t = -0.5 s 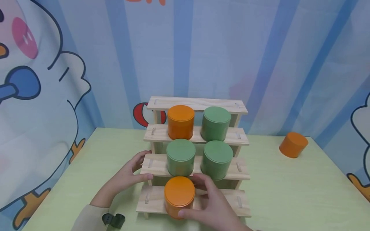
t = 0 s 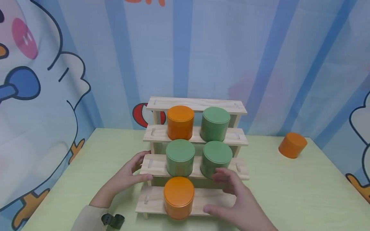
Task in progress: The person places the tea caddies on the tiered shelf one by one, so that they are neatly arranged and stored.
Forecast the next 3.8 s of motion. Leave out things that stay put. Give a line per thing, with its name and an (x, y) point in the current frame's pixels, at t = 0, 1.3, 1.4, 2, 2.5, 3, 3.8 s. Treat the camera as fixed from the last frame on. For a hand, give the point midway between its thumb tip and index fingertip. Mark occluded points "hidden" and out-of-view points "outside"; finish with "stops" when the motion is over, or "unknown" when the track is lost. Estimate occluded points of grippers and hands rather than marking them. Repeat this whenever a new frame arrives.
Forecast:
right hand: (206, 179) (263, 139) (266, 138) (279, 133) (288, 128) (293, 129) (294, 134)

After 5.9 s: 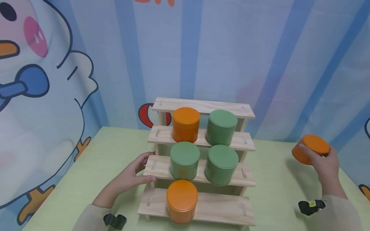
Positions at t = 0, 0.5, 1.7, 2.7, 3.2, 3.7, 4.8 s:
orange tea caddy: (310, 150) (304, 149) (284, 169) (234, 203) (225, 204) (223, 203) (221, 205)
right hand: (303, 142) (292, 141) (276, 160) (228, 188) (218, 190) stops

